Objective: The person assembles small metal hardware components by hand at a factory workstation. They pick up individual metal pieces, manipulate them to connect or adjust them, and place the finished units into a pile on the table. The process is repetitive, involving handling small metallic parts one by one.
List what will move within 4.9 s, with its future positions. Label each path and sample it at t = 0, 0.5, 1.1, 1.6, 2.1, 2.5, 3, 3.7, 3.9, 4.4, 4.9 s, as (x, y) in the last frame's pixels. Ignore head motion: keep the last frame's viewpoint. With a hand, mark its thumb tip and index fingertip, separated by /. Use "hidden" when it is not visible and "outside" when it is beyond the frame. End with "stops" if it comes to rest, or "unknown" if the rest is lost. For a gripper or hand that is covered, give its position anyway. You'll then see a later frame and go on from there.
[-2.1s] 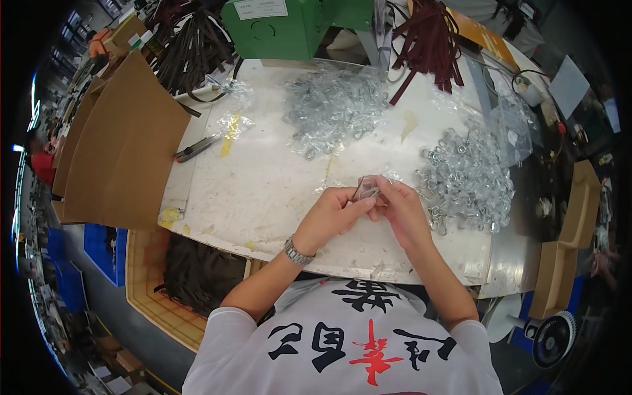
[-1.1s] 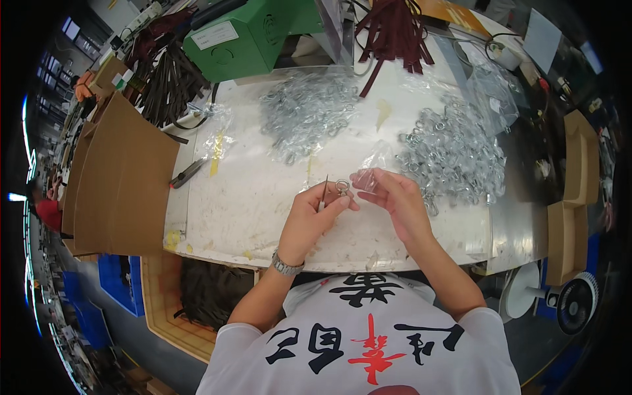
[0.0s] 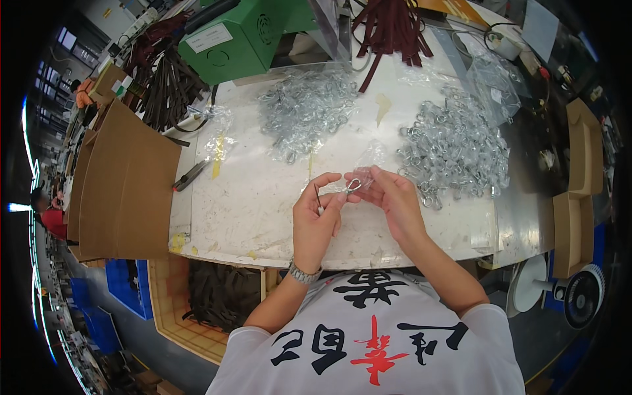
thin metal awl: (319, 201) (321, 203) (320, 206) (323, 201) (314, 189) (330, 197) (294, 182) (322, 195) (322, 194) (353, 209) (347, 187)
silver swivel snap hook: (351, 187) (353, 190) (352, 194) (354, 188) (362, 210) (355, 209) (350, 202) (350, 204) (352, 204) (360, 198) (366, 177)
small clear plastic bag: (363, 178) (362, 184) (362, 181) (357, 183) (349, 193) (347, 203) (334, 193) (336, 197) (337, 196) (352, 200) (362, 180)
left hand: (344, 194)/(340, 180) (345, 197)/(341, 180) (344, 202)/(340, 182) (346, 196)/(338, 174) (338, 190)/(344, 180) (349, 198)/(344, 202) (318, 180)/(323, 177) (347, 195)/(343, 198) (348, 195)/(345, 198) (343, 215)/(356, 194) (339, 196)/(346, 180)
right hand: (377, 168)/(357, 172) (371, 173)/(353, 179) (377, 169)/(356, 175) (367, 176)/(347, 181) (361, 192)/(348, 208) (351, 215)/(355, 223) (354, 205)/(357, 211) (353, 215)/(355, 207) (354, 214)/(356, 206) (362, 202)/(359, 201) (374, 185)/(370, 184)

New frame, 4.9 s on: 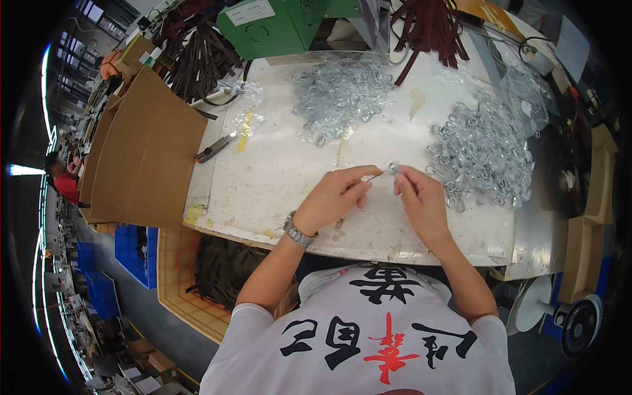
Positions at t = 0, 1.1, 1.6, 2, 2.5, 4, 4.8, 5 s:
thin metal awl: (373, 177) (346, 163) (346, 165) (348, 168) (347, 163) (357, 179) (340, 157) (378, 196)
silver snap hook in clear wrapper: hidden (369, 178) (370, 177) (382, 174) (380, 181) (380, 195) (379, 191) (384, 191)
left hand: (364, 185)/(372, 170) (356, 171)/(358, 178) (357, 171)/(360, 179) (367, 172)/(366, 177) (363, 162)/(369, 172) (375, 182)/(373, 187) (351, 163)/(362, 151) (373, 204)/(387, 182)
right hand: (401, 178)/(397, 177) (382, 171)/(380, 160) (382, 181)/(390, 180) (396, 174)/(401, 174) (389, 190)/(383, 188) (384, 195)/(371, 204) (389, 199)/(382, 199) (390, 195)/(381, 193)

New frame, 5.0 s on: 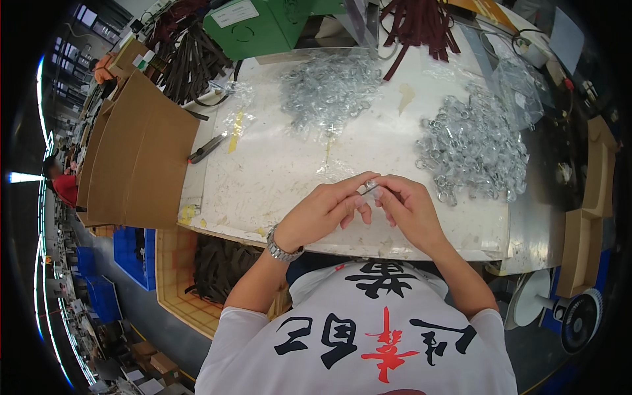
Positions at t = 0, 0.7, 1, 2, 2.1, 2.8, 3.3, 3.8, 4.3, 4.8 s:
thin metal awl: (367, 192) (303, 136) (299, 125) (325, 154) (328, 151) (353, 178) (358, 185) (348, 186) (333, 190) (335, 190)
silver swivel snap hook: hidden hidden hidden (355, 159) (357, 164) (379, 179) (376, 180) (372, 186) (364, 188) (369, 180)
small clear plastic bag: hidden hidden hidden (352, 159) (354, 169) (380, 173) (378, 170) (382, 172) (386, 166) (380, 176)
left hand: (362, 199)/(377, 177) (309, 137)/(309, 133) (296, 134)/(292, 131) (335, 151)/(334, 139) (342, 158)/(344, 154) (368, 186)/(378, 183) (376, 194)/(377, 177) (369, 193)/(369, 170) (360, 193)/(366, 186) (359, 185)/(362, 177)
right hand: (380, 190)/(371, 189) (437, 145)/(440, 127) (391, 187)/(388, 159) (366, 156)/(361, 138) (365, 160)/(360, 143) (384, 160)/(373, 160) (390, 168)/(373, 172) (386, 177)/(372, 179) (399, 165)/(384, 168) (393, 168)/(376, 170)

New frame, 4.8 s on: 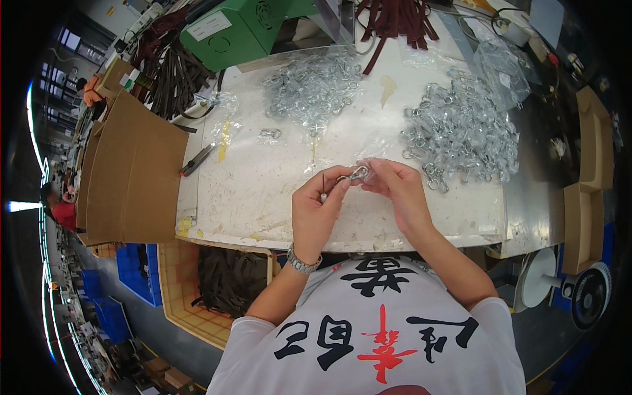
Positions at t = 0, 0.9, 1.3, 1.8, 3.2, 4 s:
thin metal awl: (323, 188) (316, 178) (327, 183) (322, 189) (360, 199) hidden
silver swivel snap hook: (355, 175) (362, 186) (361, 203) (361, 204) (369, 193) hidden
small clear plastic bag: (366, 170) (357, 171) (351, 187) (347, 190) (362, 195) hidden
left hand: (346, 181)/(348, 173) (338, 179)/(348, 170) (349, 190)/(353, 188) (348, 191)/(352, 189) (358, 211)/(370, 182) (266, 141)/(264, 130)
right hand: (378, 160)/(362, 164) (364, 181)/(352, 191) (358, 199)/(354, 213) (360, 199)/(357, 215) (373, 195)/(366, 198) (453, 135)/(447, 110)

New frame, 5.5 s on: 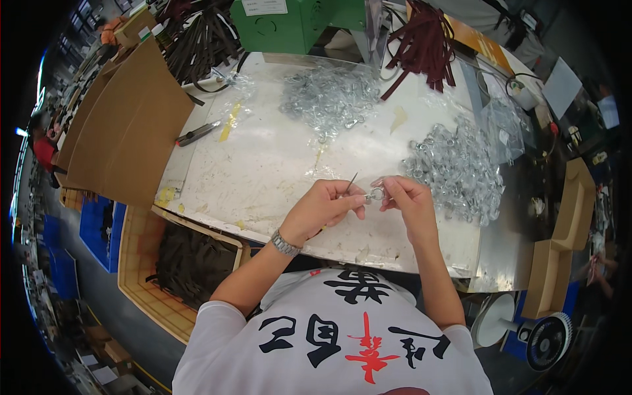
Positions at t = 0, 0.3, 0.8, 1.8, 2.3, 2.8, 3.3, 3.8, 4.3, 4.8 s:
thin metal awl: (350, 186) (349, 188) (354, 190) (330, 187) (338, 192) (339, 187) (342, 191) (322, 168) (354, 203) hidden
silver swivel snap hook: (373, 196) (369, 194) (370, 193) (357, 187) (361, 186) (357, 212) (360, 202) (362, 200) (365, 194) hidden
small clear plastic bag: (375, 194) (370, 188) (374, 185) (369, 186) (368, 182) (362, 185) (344, 190) (349, 188) (361, 201) hidden
left hand: (360, 197)/(363, 201) (363, 199)/(368, 200) (368, 202)/(372, 203) (344, 191)/(350, 181) (352, 195)/(347, 167) (353, 199)/(359, 196) (352, 194)/(352, 187) (329, 175)/(339, 166) (352, 207)/(368, 184) (323, 140)/(322, 127)
right hand: (388, 180)/(376, 184) (380, 185)/(366, 187) (389, 180)/(370, 182) (384, 179)/(371, 185) (371, 187)/(363, 180) (358, 207)/(358, 180) (358, 212)/(357, 197) (367, 209)/(361, 202) (367, 205)/(363, 197) (448, 175)/(456, 158)

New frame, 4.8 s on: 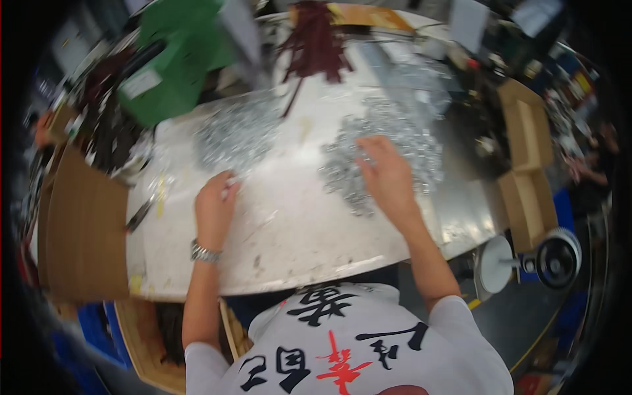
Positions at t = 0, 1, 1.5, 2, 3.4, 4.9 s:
silver swivel snap hook: hidden (205, 190) (225, 200) (253, 213) (267, 221) (270, 217)
small clear plastic bag: hidden (206, 189) (226, 197) (253, 207) (271, 216) (287, 205)
left hand: (236, 185)/(230, 174) (197, 207)/(198, 179) (182, 190)/(179, 170) (237, 216)/(239, 196) (260, 217)/(263, 218) (270, 223)/(271, 218)
right hand: (361, 161)/(362, 142) (282, 223)/(277, 213) (274, 225)/(271, 216) (262, 210)/(262, 213) (276, 215)/(273, 209) (293, 195)/(283, 202)

